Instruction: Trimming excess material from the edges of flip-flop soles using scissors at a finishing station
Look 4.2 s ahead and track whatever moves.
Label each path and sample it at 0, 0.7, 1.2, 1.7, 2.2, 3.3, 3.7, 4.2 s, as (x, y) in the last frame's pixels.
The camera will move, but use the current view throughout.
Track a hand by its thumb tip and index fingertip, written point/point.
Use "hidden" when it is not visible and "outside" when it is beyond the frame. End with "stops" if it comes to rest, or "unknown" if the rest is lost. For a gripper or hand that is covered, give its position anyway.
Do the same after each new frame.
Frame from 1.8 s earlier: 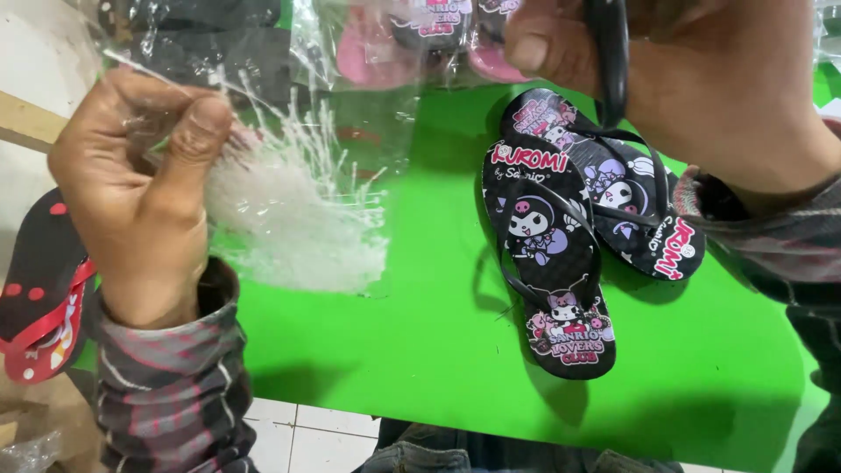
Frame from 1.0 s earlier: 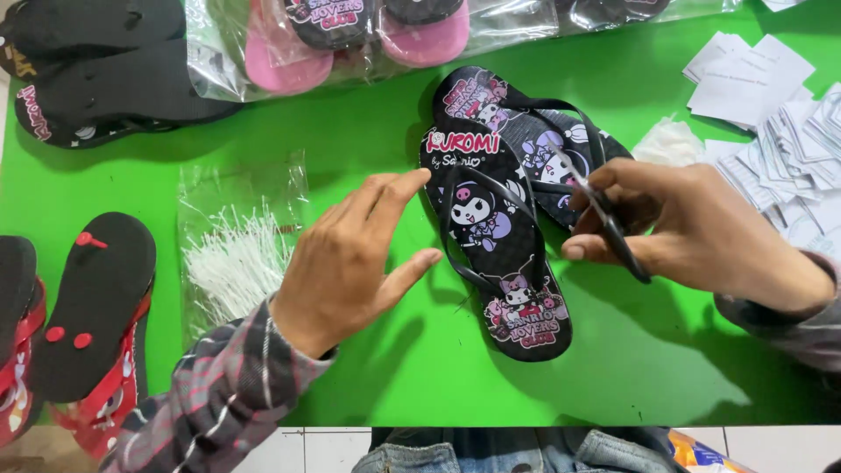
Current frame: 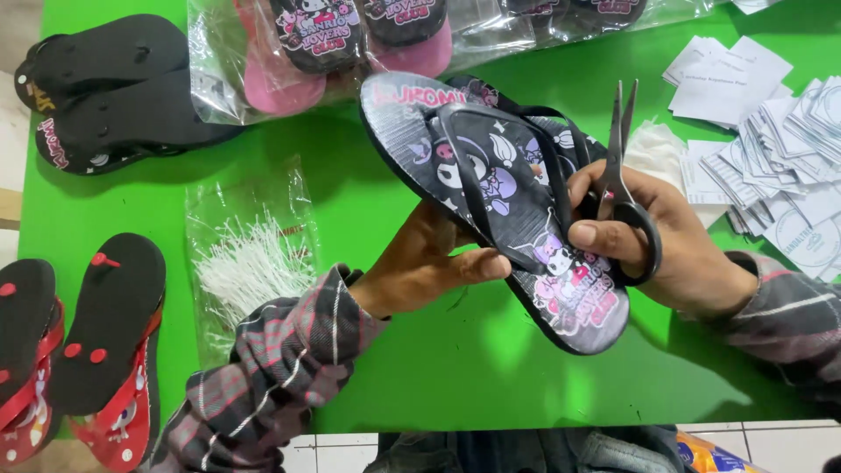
black-handled scissors: (618, 194) (577, 241) (574, 251) (580, 247) (564, 258) stops
black Kuromi flip-flop: (493, 204) (410, 208) (405, 240) (363, 207) (375, 192) stops
left hand: (509, 263)/(504, 195) (492, 266)/(453, 176) (513, 297)/(469, 186) (480, 260)/(453, 192) (472, 256)/(427, 177) (470, 254)/(431, 186) (475, 258)/(438, 191) (476, 256)/(441, 191)
right hand: (569, 232)/(570, 207) (538, 306)/(543, 219) (536, 295)/(547, 225) (558, 262)/(560, 209) (546, 274)/(556, 225) (547, 272)/(558, 230) (541, 275)/(556, 230) (545, 273)/(563, 233)

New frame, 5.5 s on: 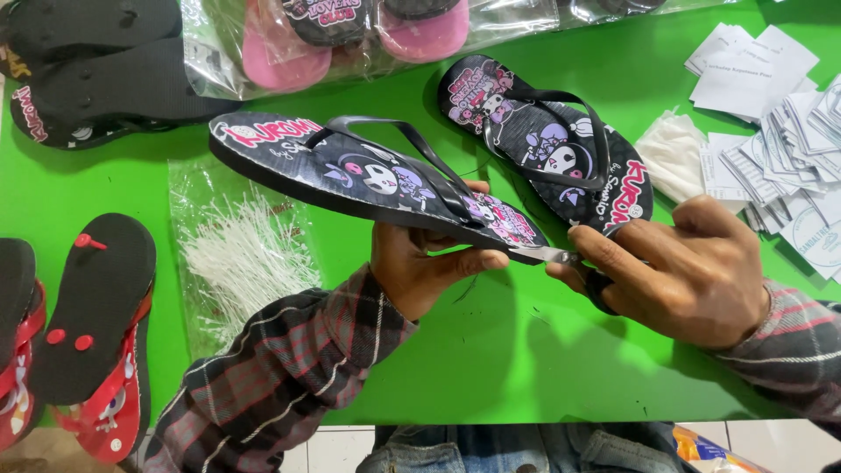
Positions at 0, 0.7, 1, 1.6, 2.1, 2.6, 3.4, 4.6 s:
black-handled scissors: (573, 260) (568, 261) (570, 260) (568, 265) (576, 262) (634, 230) (638, 217) (653, 247)
black Kuromi flip-flop: (381, 183) (385, 188) (378, 193) (381, 195) (387, 184) (443, 143) (454, 151) (465, 265)
left hand: (498, 260)/(476, 195) (502, 267)/(457, 184) (500, 266)/(490, 237) (503, 270)/(489, 226) (505, 266)/(477, 201) (475, 227)/(448, 190) (444, 196)/(388, 141) (461, 263)/(492, 268)
right hand: (558, 274)/(575, 228) (558, 275)/(571, 231) (544, 280)/(573, 231) (542, 292)/(572, 239) (547, 284)/(557, 241) (588, 251)/(594, 236) (601, 242)/(594, 233) (585, 278)/(623, 202)

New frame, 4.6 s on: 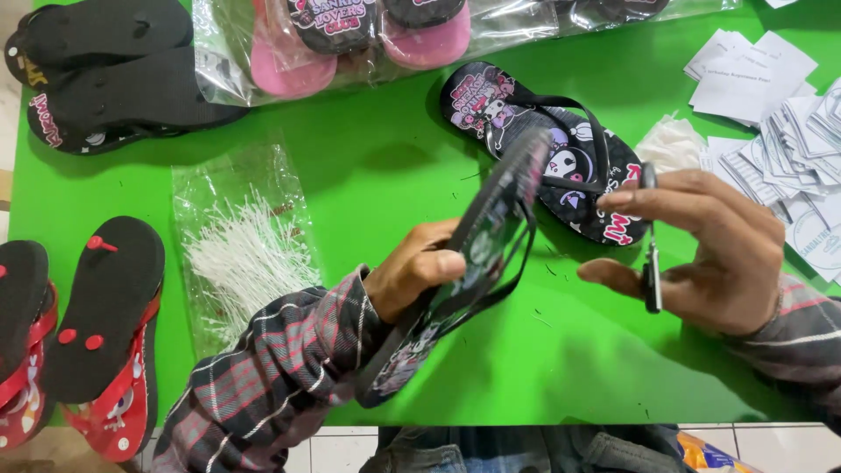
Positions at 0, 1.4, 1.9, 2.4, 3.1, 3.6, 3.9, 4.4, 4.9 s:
black-handled scissors: (650, 247) (607, 253) (589, 265) (590, 239) (577, 264) (549, 267) (548, 274) (547, 282) (548, 275)
black Kuromi flip-flop: (465, 265) (436, 179) (428, 169) (384, 144) (385, 159) (371, 156) (372, 159) (371, 157) (380, 161)
left hand: (461, 263)/(493, 269) (503, 268)/(506, 250) (499, 256)/(469, 202) (435, 210)/(427, 189) (477, 271)/(432, 164) (457, 252)/(430, 156) (451, 256)/(431, 153) (447, 260)/(430, 152) (459, 257)/(436, 158)
right hand: (585, 279)/(620, 203) (565, 270)/(581, 225) (554, 288)/(568, 233) (568, 277)/(585, 216) (559, 273)/(575, 231) (559, 299)/(548, 229) (553, 312)/(546, 251) (572, 318)/(548, 258) (574, 308)/(551, 253)

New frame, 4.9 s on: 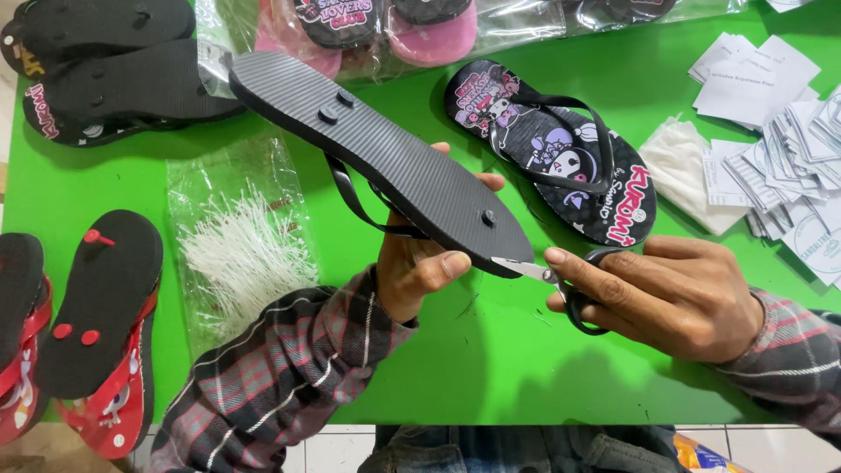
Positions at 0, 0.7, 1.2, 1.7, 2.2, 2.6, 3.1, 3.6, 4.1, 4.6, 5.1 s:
black Kuromi flip-flop: (384, 159) (390, 157) (391, 152) (395, 155) (395, 156) (394, 157) (396, 158) stops
left hand: (461, 257)/(440, 157) (471, 255)/(445, 159) (441, 228)/(432, 157) (483, 260)/(446, 161) (479, 258)/(443, 161) (486, 262)/(446, 163) (487, 262)/(448, 163) (488, 261)/(450, 164) (494, 263)/(451, 164) (501, 270)/(457, 164) (501, 268)/(456, 164)
right hand: (577, 309)/(555, 254) (574, 309)/(553, 252) (555, 315)/(551, 251) (548, 314)/(549, 249) (562, 309)/(552, 248) (552, 314)/(549, 251) (547, 312)/(547, 249) (551, 309)/(548, 246) (554, 312)/(546, 250) (545, 313)/(542, 249) (548, 313)/(548, 248)

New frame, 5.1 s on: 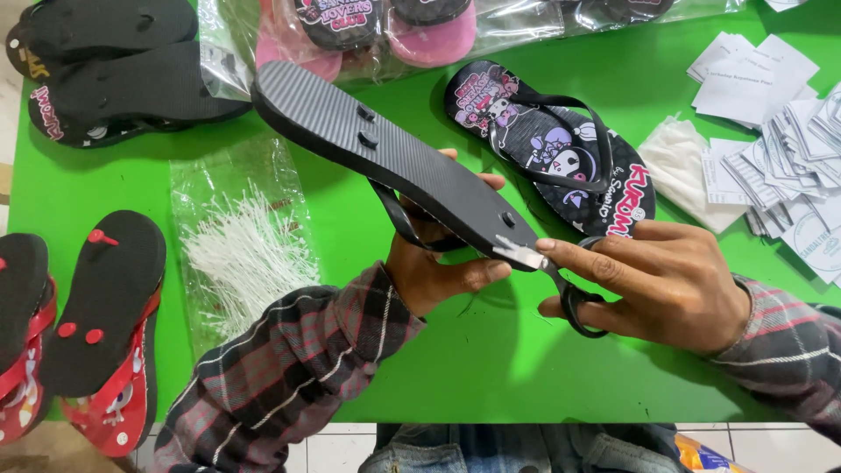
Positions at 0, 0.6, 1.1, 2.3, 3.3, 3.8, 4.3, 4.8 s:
black-handled scissors: (547, 264) (547, 265) (546, 266) (544, 267) (546, 266) (544, 266) (546, 257) (553, 246)
left hand: (500, 267)/(455, 164) (499, 268)/(454, 165) (503, 270)/(456, 167) (508, 276)/(463, 170) (513, 278)/(463, 173) (516, 280)/(468, 175) (508, 278)/(453, 160) (475, 263)/(466, 161)
right hand: (547, 312)/(547, 247) (547, 312)/(546, 248) (555, 309)/(543, 249) (543, 312)/(542, 250) (569, 302)/(545, 249) (540, 307)/(539, 248) (566, 291)/(545, 240) (574, 258)/(554, 230)

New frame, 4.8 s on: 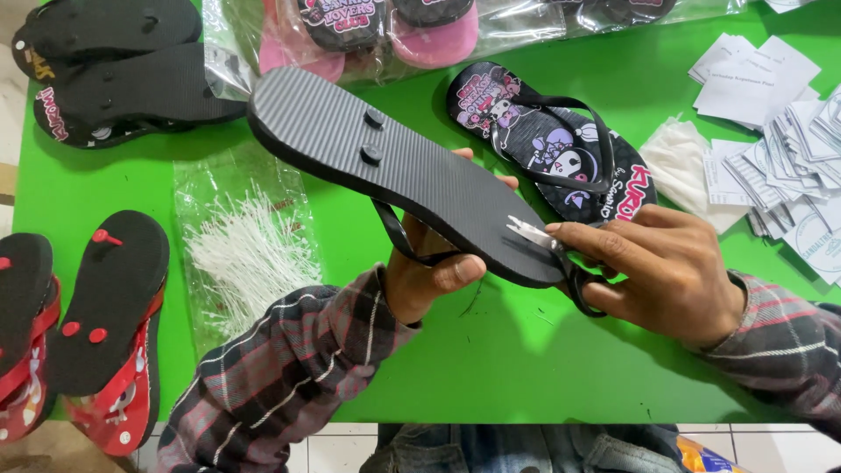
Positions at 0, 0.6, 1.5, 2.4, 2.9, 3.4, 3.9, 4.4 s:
black-handled scissors: (555, 246) (556, 263) (553, 258) (553, 260) (555, 260) (554, 261) (560, 252) (561, 259)
black Kuromi flip-flop: (407, 173) (427, 180) (428, 181) (435, 183) (438, 187) (443, 189) (450, 189) (452, 199)
left hand: (477, 263)/(469, 161) (500, 264)/(470, 173) (500, 261)/(469, 175) (504, 266)/(477, 180) (510, 268)/(480, 180) (514, 271)/(487, 185) (502, 258)/(478, 170) (501, 251)/(482, 180)
right hand: (576, 258)/(557, 230) (550, 305)/(560, 245) (578, 298)/(557, 243) (540, 299)/(550, 246) (572, 295)/(555, 244) (552, 290)/(553, 245) (575, 279)/(561, 241) (581, 269)/(558, 232)

